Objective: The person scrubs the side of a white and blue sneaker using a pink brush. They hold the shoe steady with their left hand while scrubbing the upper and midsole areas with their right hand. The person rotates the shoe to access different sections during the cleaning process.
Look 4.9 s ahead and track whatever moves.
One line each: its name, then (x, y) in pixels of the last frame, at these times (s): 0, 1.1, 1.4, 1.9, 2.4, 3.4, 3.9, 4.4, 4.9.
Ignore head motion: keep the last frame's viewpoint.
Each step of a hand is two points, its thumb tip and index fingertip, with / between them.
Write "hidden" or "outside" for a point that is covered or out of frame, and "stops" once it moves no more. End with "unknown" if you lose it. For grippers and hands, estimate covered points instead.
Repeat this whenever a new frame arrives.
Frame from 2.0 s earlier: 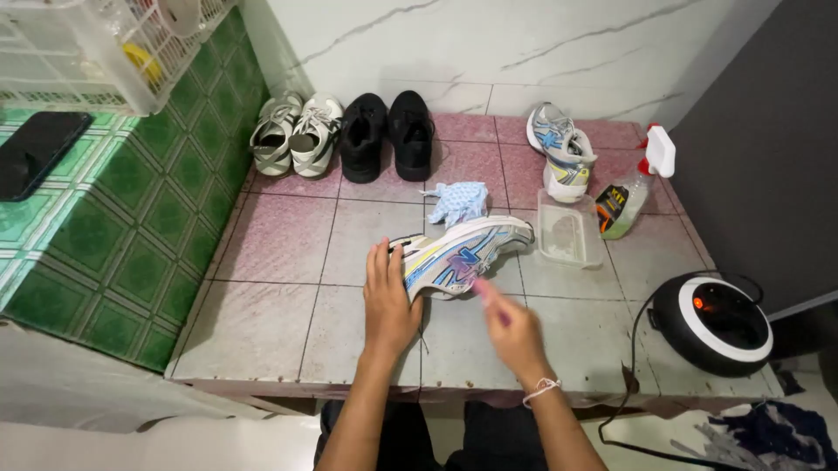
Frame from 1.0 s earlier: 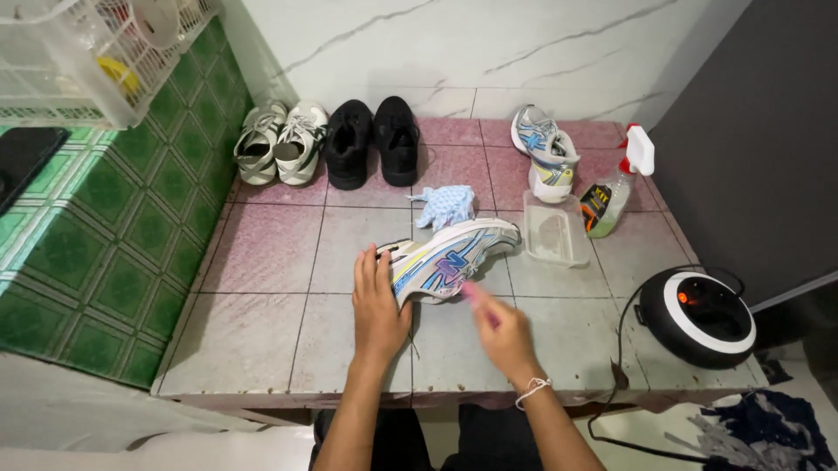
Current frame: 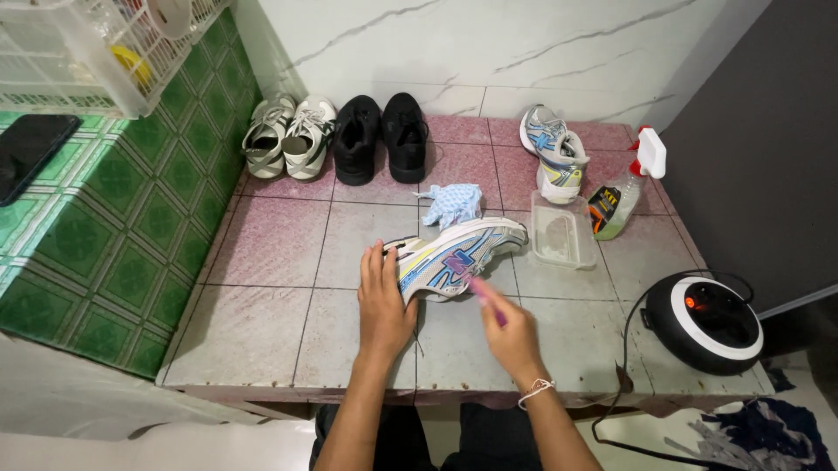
pink brush: (475, 285) (472, 290) (456, 302) (579, 251) (484, 279) (462, 291) (466, 291) (489, 275) (491, 275)
right hand: (479, 306)/(472, 283) (478, 311)/(469, 292) (472, 318)/(460, 301) (581, 280)/(579, 256) (493, 304)/(480, 291) (478, 315)/(462, 291) (479, 316)/(465, 292) (497, 304)/(490, 277) (495, 304)/(487, 280)

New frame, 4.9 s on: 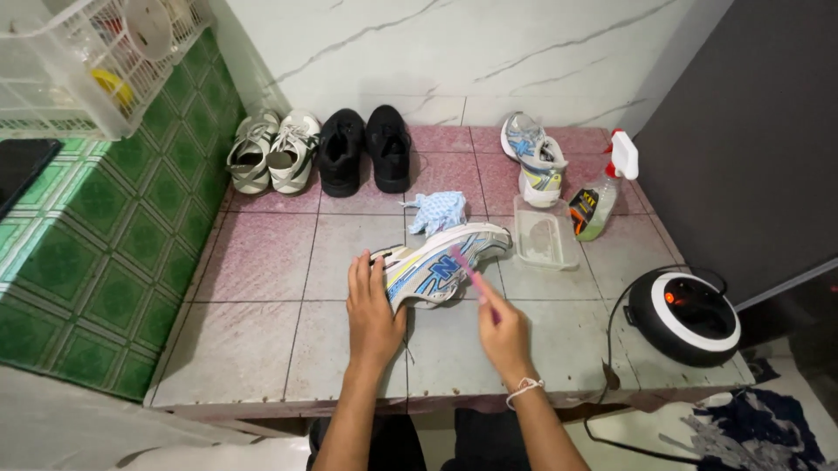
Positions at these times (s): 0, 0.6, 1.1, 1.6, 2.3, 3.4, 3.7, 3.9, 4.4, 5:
pink brush: (477, 280) (455, 297) (458, 289) (462, 283) (461, 287) (427, 272) (417, 295) (449, 283) (462, 280) (433, 300)
right hand: (482, 308)/(473, 285) (465, 319)/(450, 296) (476, 307)/(464, 282) (471, 305)/(464, 278) (474, 311)/(460, 278) (439, 294)/(411, 268) (435, 309)/(411, 290) (463, 305)/(445, 277) (477, 311)/(461, 274) (453, 316)/(434, 299)

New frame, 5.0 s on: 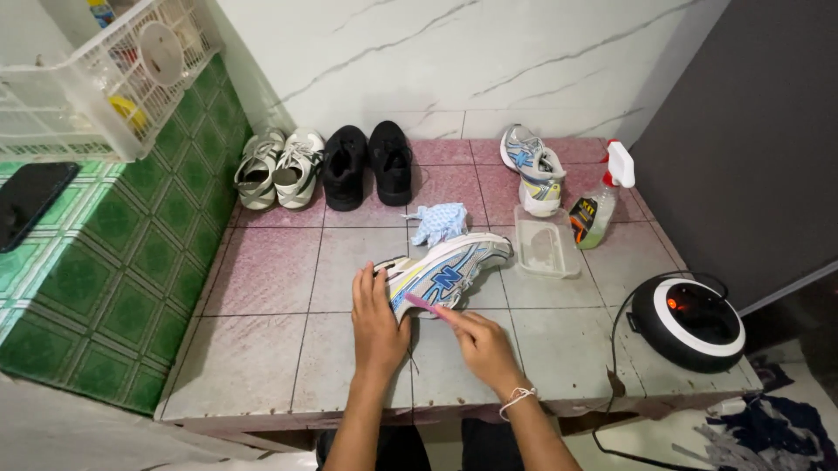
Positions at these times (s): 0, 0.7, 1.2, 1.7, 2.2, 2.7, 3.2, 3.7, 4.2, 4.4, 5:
pink brush: (436, 310) (438, 309) (444, 306) (444, 307) (451, 304) (463, 295) (469, 287) (458, 299) (459, 298) (537, 271) (501, 283)
right hand: (457, 326)/(437, 310) (458, 326)/(438, 309) (462, 324)/(444, 307) (462, 327)/(441, 307) (463, 322)/(447, 305) (473, 317)/(458, 296) (480, 312)/(467, 287) (470, 316)/(456, 294) (472, 317)/(457, 297) (544, 300)/(546, 265) (511, 312)/(499, 280)

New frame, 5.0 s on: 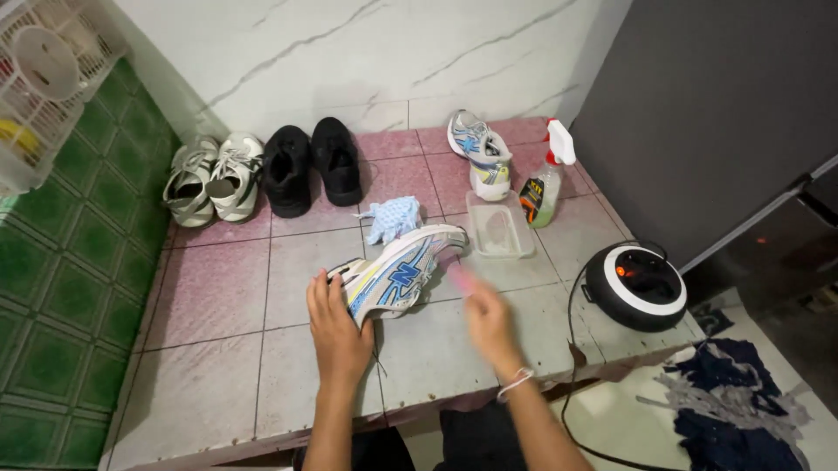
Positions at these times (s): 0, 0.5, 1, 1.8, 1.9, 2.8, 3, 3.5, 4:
pink brush: (458, 273) (419, 298) (418, 293) (398, 311) (416, 287) (412, 293) stops
left hand: (366, 317)/(337, 277) (368, 321)/(338, 277) (368, 320)/(337, 276) (367, 314)/(338, 277) (366, 316)/(338, 276) (377, 321)/(346, 274) (353, 313)/(335, 280) (318, 341)/(315, 340) (364, 338)/(363, 339)
right hand: (471, 301)/(456, 271) (434, 318)/(416, 300) (435, 315)/(413, 292) (426, 329)/(402, 302) (440, 314)/(420, 286) (434, 318)/(414, 289) stops

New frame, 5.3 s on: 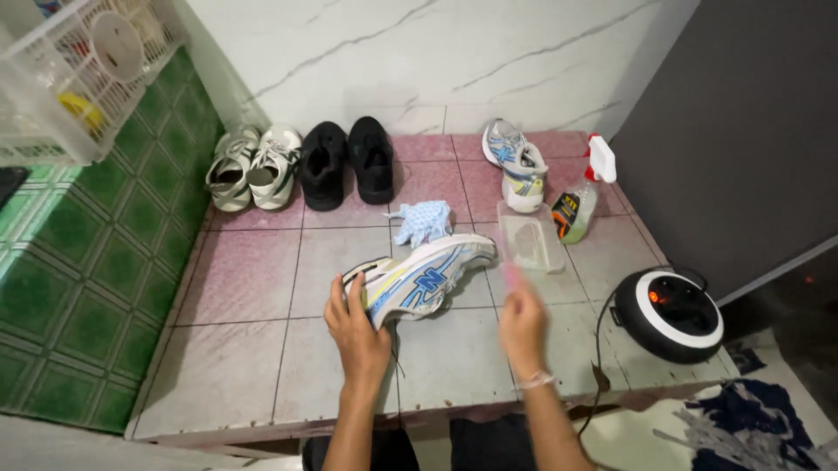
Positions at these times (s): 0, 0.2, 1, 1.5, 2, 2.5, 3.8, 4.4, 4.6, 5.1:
pink brush: (511, 275) (442, 289) (447, 292) (446, 293) (446, 294) (435, 310) (429, 308) (435, 306) stops
right hand: (507, 299)/(502, 269) (459, 317)/(443, 290) (461, 321)/(444, 293) (459, 321)/(444, 292) (458, 321)/(444, 296) (452, 331)/(432, 310) (447, 330)/(427, 307) (452, 329)/(433, 305) stops

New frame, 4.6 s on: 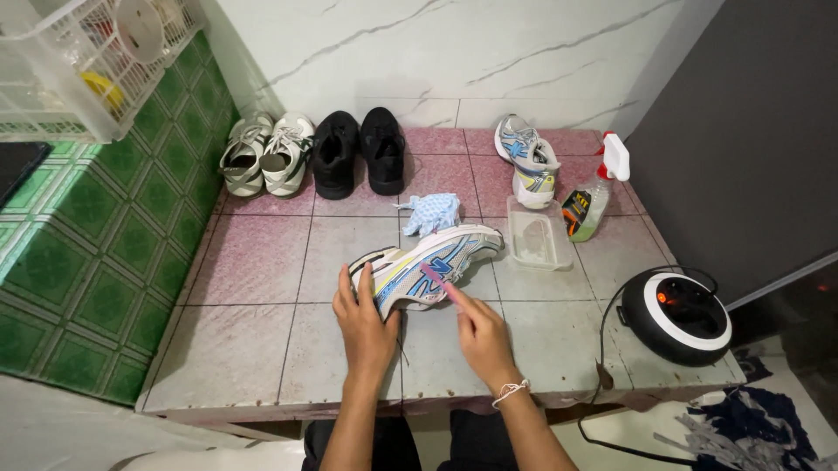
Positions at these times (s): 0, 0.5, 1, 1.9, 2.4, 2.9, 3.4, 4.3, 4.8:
pink brush: (446, 287) (442, 291) (453, 282) (436, 300) (436, 298) (436, 300) (437, 301) (483, 274) (480, 282)
left hand: (395, 314)/(367, 266) (382, 316)/(363, 263) (384, 312)/(364, 264) (377, 314)/(362, 264) (388, 310)/(362, 263) (393, 308)/(364, 263) (390, 312)/(362, 264) stops
right hand: (461, 313)/(445, 287) (458, 316)/(441, 292) (466, 310)/(449, 280) (454, 324)/(434, 291) (452, 317)/(436, 297) (452, 321)/(435, 300) (454, 322)/(438, 300) (496, 299)/(483, 276) (494, 305)/(477, 280)

